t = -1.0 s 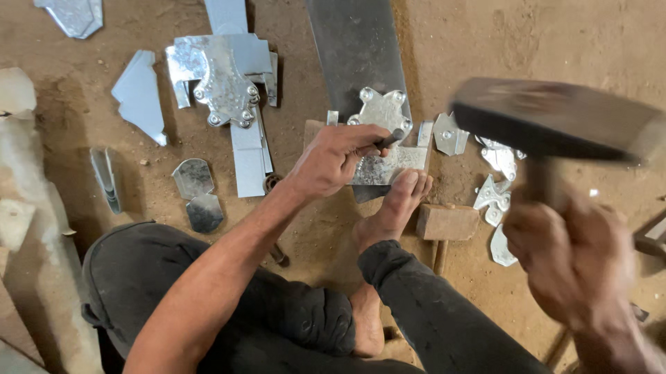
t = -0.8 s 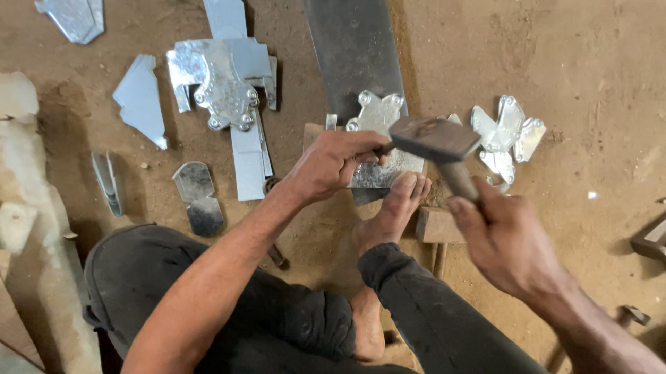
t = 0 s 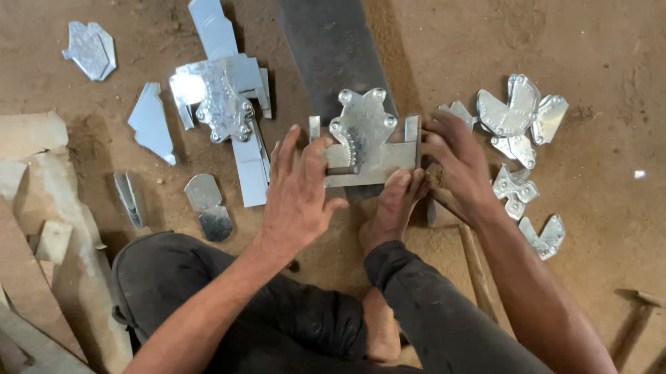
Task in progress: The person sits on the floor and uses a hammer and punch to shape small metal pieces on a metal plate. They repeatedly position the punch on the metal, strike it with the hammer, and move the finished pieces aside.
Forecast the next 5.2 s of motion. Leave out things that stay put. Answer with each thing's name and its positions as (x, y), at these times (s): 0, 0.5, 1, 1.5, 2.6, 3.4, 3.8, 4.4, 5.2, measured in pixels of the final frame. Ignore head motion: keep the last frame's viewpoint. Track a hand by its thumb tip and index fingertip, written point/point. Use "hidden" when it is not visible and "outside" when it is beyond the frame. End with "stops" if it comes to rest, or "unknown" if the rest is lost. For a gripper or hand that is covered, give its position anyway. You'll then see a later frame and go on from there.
steel hammer with wooden handle: (472, 178) (484, 188) (484, 188) (484, 188) (483, 154) (493, 162) (483, 174) (506, 190) (550, 230)
dark steel punch: (338, 170) (310, 169) (311, 167) (309, 162) (393, 125) (397, 128) (394, 134) (389, 142) (393, 154)
embossed sheet metal piece with lobed top and side tabs: (364, 143) (351, 150) (349, 147) (352, 143) stops
left hand: (344, 197)/(323, 141) (330, 198)/(315, 152) (335, 199)/(313, 155) (335, 196)/(306, 143) (367, 126)/(400, 112) (365, 133)/(397, 120) (360, 138)/(396, 126) (356, 147)/(391, 134) (359, 155)/(394, 148)
right hand: (434, 147)/(433, 126) (384, 124)/(384, 105) (395, 112)/(393, 102) (434, 125)/(432, 109) (527, 184)/(531, 185) (490, 188)/(484, 205) (489, 194)/(485, 206) (473, 202)/(476, 203) (476, 207)/(469, 212)

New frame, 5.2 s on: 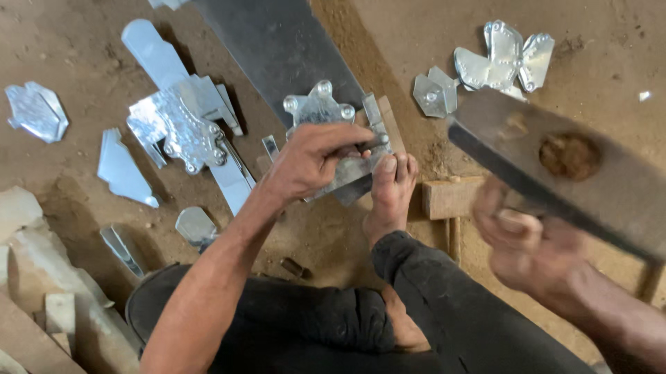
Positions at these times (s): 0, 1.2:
steel hammer with wooden handle: (552, 192) (445, 185)
dark steel punch: (373, 143) (344, 100)
left hand: (339, 152)/(372, 137) (334, 106)/(349, 98)
right hand: (469, 184)/(464, 190) (446, 207)/(446, 221)

